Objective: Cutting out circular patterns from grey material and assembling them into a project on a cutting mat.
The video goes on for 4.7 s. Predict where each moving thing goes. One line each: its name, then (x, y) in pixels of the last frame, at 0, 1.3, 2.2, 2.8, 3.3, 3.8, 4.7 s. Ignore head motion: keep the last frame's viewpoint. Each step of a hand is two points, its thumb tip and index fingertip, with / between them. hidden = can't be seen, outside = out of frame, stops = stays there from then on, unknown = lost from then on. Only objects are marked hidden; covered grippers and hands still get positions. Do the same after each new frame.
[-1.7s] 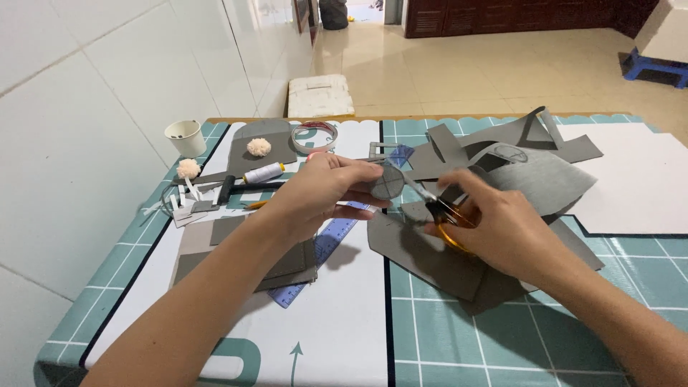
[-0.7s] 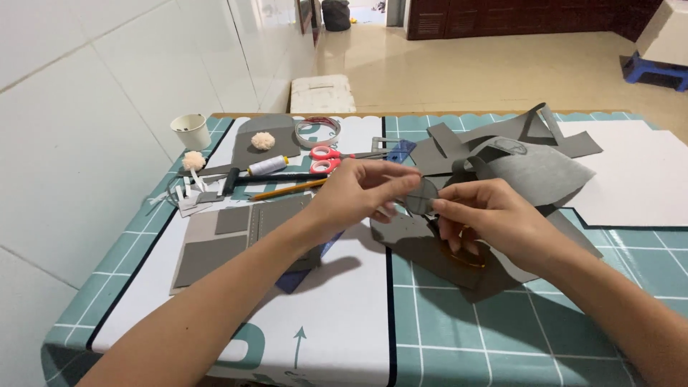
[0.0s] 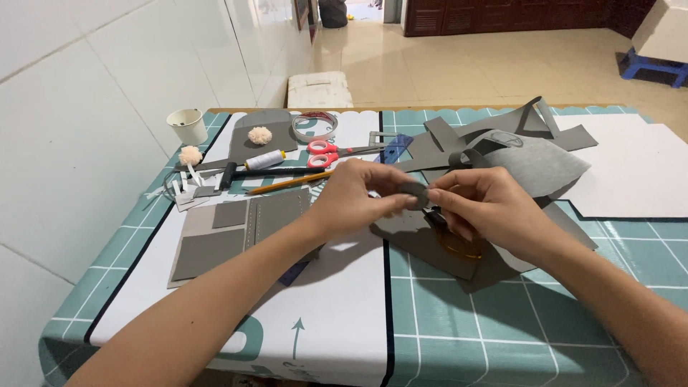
small grey circle cutout: (415, 195) (379, 249) (351, 233) (198, 220) (198, 227) (192, 218) (187, 219)
large curled grey scrap sheet: (527, 164) (511, 161) (554, 158) (542, 144) (511, 155) stops
left hand: (415, 204)/(422, 185) (397, 211)/(395, 204) (355, 246)/(336, 222) (186, 229)/(193, 228) (185, 211)/(197, 201) (195, 227)/(199, 206) (192, 278)/(205, 241)
right hand: (437, 199)/(423, 201) (549, 151)/(512, 151) (589, 148)/(568, 119) (518, 135)/(525, 111) (457, 162)/(448, 149) (203, 259)/(227, 216) (215, 245)/(240, 204)

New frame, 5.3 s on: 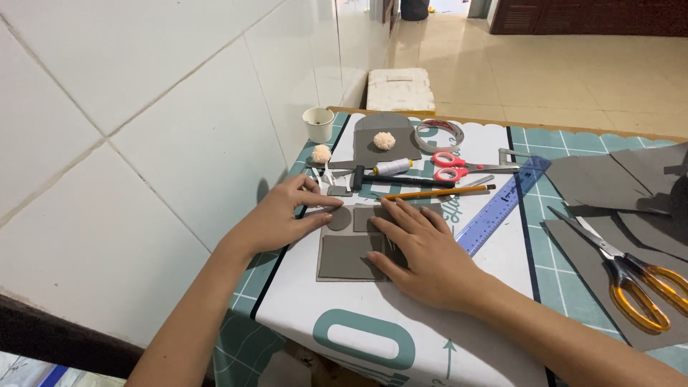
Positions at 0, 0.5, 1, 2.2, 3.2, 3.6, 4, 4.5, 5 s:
small grey circle cutout: (340, 218) (339, 219) (342, 198) (335, 221) (338, 220) (335, 213) (348, 128) (477, 264) (477, 265)
left hand: (332, 218)/(339, 201) (338, 213)/(337, 190) (330, 200)/(337, 205) (340, 213)/(334, 201) (337, 222)/(337, 203) (337, 220)/(334, 201) (352, 131)/(352, 118) (479, 265)/(488, 256) (348, 194)/(345, 184)
right hand: (370, 257)/(373, 221) (370, 256)/(373, 221) (370, 255)/(373, 222) (369, 256)/(372, 220) (367, 255)/(369, 220) (384, 222)/(387, 187) (427, 181)/(417, 162) (560, 191)/(550, 172) (562, 219)/(551, 201)

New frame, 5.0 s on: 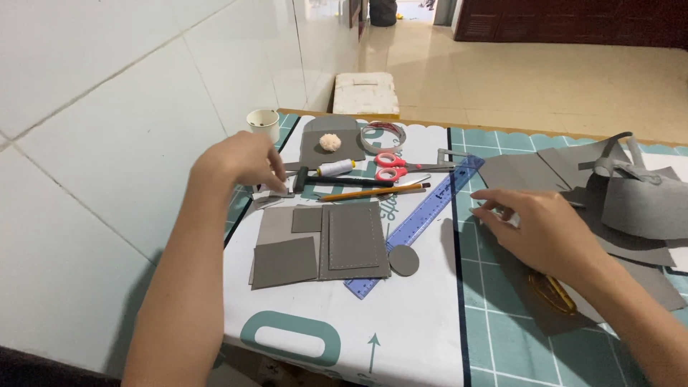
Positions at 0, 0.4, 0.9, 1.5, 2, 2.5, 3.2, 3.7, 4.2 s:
small grey circle cutout: (403, 260) (403, 260) (403, 260) (403, 260) (403, 260) (406, 262) (459, 211) (457, 207) (456, 205)
small pale sandpaper piece: (269, 197) (269, 197) (269, 197) (274, 190) (358, 170) (473, 208) stops
small dark grey rectangular scrap: (279, 191) (281, 191) (284, 171) hidden hidden (292, 177) stops
left hand: (282, 194)/(280, 185) (280, 195)/(277, 191) (280, 158)/(276, 163) (286, 187)/(282, 186) (370, 185)/(363, 182) (407, 274)/(407, 246) (457, 208)/(464, 202) (459, 209)/(463, 201) (458, 205)/(468, 193)
right hand: (480, 212)/(473, 197) (479, 219)/(473, 202) (475, 224)/(468, 208) (474, 227)/(468, 213) (467, 219)/(461, 197) (472, 219)/(464, 200) (482, 217)/(470, 195) (483, 217)/(461, 191) (471, 224)/(461, 188)

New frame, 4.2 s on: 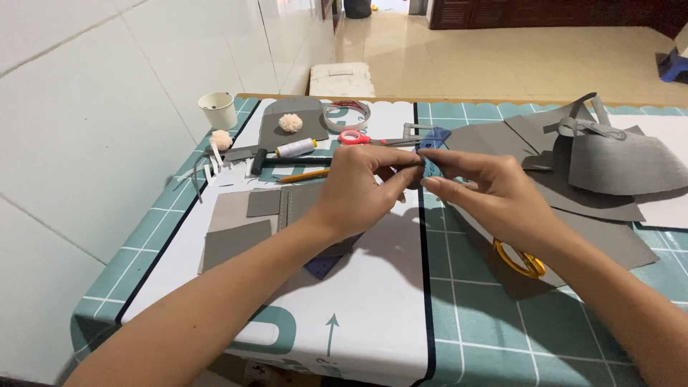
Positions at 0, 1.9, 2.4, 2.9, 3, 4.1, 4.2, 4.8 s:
small grey circle cutout: (415, 172) (428, 195) (417, 183) (416, 173) (418, 177) (417, 167) (415, 171) (410, 178)
small pale sandpaper piece: (430, 167) hidden (446, 150) (430, 162) (426, 164) (453, 152) (425, 160) (418, 174)
left hand: (415, 170)/(425, 157) (426, 191)/(438, 181) (420, 182)/(423, 177) (415, 171)/(422, 168) (414, 176)/(420, 176) (421, 170)/(424, 163) (418, 174)/(420, 171) (421, 179)/(417, 189)

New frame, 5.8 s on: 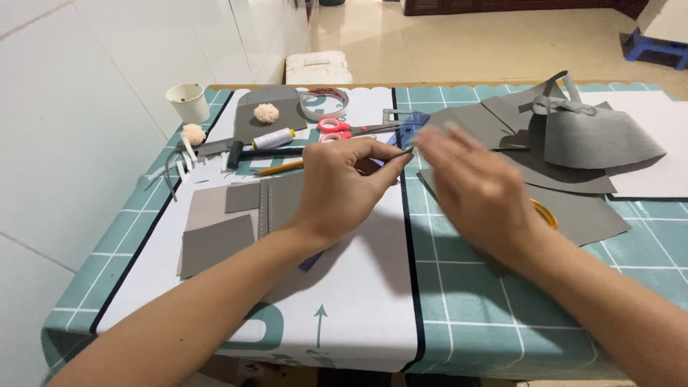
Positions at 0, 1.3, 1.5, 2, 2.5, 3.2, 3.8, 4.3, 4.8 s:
small grey circle cutout: (402, 154) (400, 144) (404, 157) (405, 168) (412, 163) (407, 164) (411, 165) stops
small pale sandpaper piece: (414, 142) (428, 146) (422, 146) (408, 151) (424, 142) (411, 154) (417, 149) (430, 146) (417, 159)
left hand: (405, 155)/(403, 161) (402, 145)/(399, 137) (404, 152)/(409, 147) (405, 164)/(404, 165) (414, 161)/(411, 160) (411, 164)/(410, 164) stops
right hand: (437, 161)/(415, 143) (434, 148)/(422, 126) (425, 154)/(415, 133) (423, 165)/(419, 163) (436, 154)/(436, 158) (431, 164)/(429, 167) (431, 162)/(432, 168) (436, 160)/(438, 166) (431, 168)/(432, 173)

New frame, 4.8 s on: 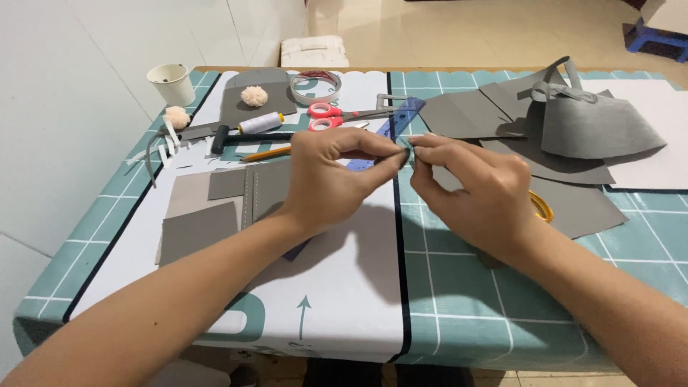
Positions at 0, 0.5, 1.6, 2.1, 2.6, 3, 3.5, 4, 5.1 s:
small grey circle cutout: (401, 157) (407, 156) (403, 154) (407, 148) (428, 157) (428, 157) (405, 149) (402, 143) (402, 153)
small pale sandpaper piece: (406, 147) (420, 141) (418, 145) (418, 133) (449, 102) (459, 94) (430, 113) (421, 130) (413, 147)
left hand: (402, 154)/(399, 155) (406, 155)/(401, 154) (405, 155)/(402, 141) (408, 147)/(404, 132) (417, 165)/(425, 157) (418, 174)/(427, 168) (408, 149)/(406, 142) (402, 137)/(406, 130) (404, 151)/(409, 147)
right hand: (422, 157)/(422, 162) (429, 152)/(430, 156) (420, 152)/(422, 150) (424, 137)/(425, 134) (456, 111)/(440, 114) (468, 106)/(454, 108) (433, 127)/(437, 117) (439, 139)/(428, 131) (426, 153)/(416, 152)

